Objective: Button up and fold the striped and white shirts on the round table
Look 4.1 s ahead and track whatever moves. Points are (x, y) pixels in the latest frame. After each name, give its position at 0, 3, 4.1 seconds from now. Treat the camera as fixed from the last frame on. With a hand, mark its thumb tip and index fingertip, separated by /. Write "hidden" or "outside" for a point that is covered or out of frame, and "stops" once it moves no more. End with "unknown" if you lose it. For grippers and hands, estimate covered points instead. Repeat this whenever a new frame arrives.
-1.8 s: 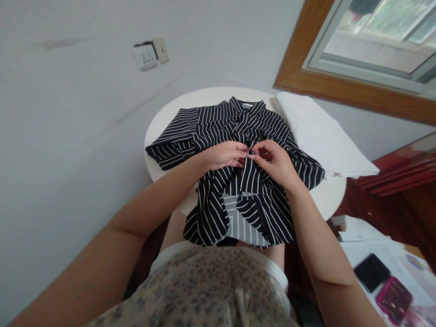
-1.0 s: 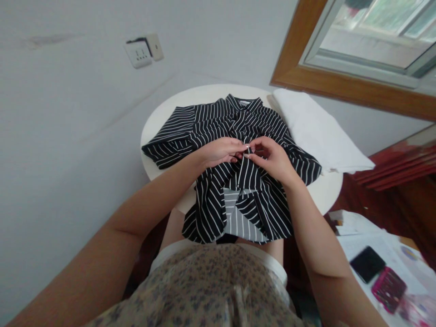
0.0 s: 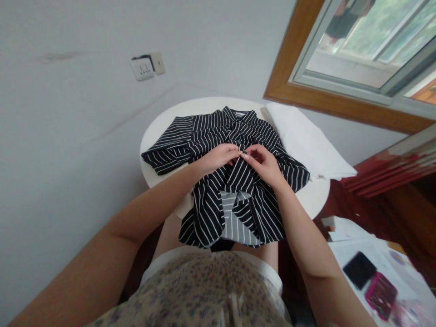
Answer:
black and white striped shirt: (232, 176) (248, 150) (236, 175)
right hand: (245, 156)/(245, 154) (308, 57)/(305, 45) (241, 134)/(244, 128)

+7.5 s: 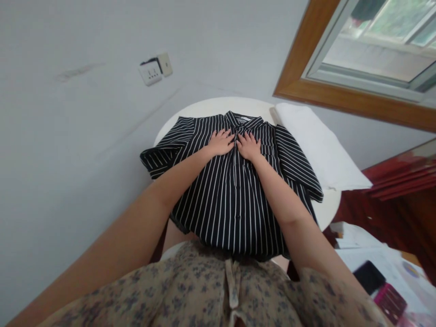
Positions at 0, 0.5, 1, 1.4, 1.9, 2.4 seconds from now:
left hand: (234, 143)/(234, 134) (230, 144)/(230, 135) (216, 162)/(217, 152) (208, 163)/(211, 152) (153, 170)/(153, 168) (106, 123)/(97, 118)
right hand: (237, 142)/(239, 135) (246, 144)/(252, 138) (264, 156)/(267, 147) (260, 155)/(263, 148) (240, 160)/(241, 153) (241, 159)/(242, 152)

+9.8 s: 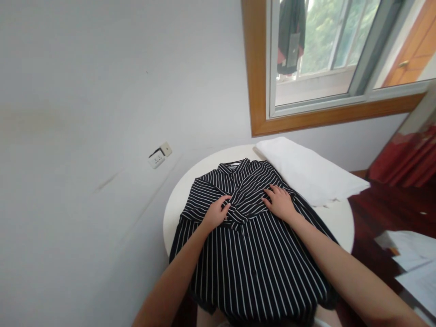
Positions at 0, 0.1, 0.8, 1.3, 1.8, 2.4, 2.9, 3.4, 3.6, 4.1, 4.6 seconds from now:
left hand: (231, 204)/(232, 198) (227, 201)/(227, 195) (195, 188)/(195, 185) (209, 175)/(207, 173) (217, 167)/(215, 166) (202, 172)/(203, 169) (185, 185)/(184, 187) (191, 181)/(184, 188) (191, 178)/(190, 184) (187, 174)/(188, 174) (189, 179)/(185, 173)
right hand: (263, 198)/(265, 190) (264, 198)/(265, 190) (250, 198)/(248, 195) (249, 162)/(252, 160) (243, 158)/(243, 155) (245, 169)/(241, 166) (261, 167)/(262, 166) (257, 163)/(262, 164) (260, 162)/(262, 163) (264, 156)/(265, 156) (264, 167)/(264, 159)

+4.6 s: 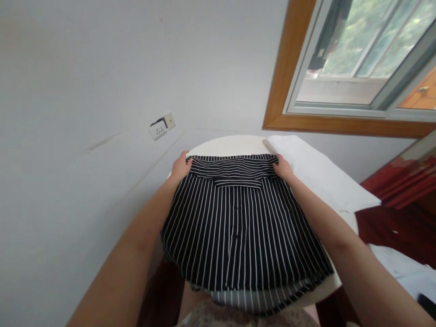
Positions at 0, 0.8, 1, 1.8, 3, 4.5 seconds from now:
black and white striped shirt: (238, 223) (240, 222) (240, 223) (236, 222) (239, 227) (238, 181)
left hand: (192, 160)/(189, 152) (216, 188)/(227, 179) (212, 183)/(219, 179) (225, 169)/(226, 163) (190, 284)/(198, 259) (199, 172)/(196, 164)
right hand: (275, 164)/(276, 155) (263, 191)/(251, 179) (259, 188)/(255, 186) (240, 167)/(241, 161) (320, 304)/(292, 268) (279, 175)/(277, 164)

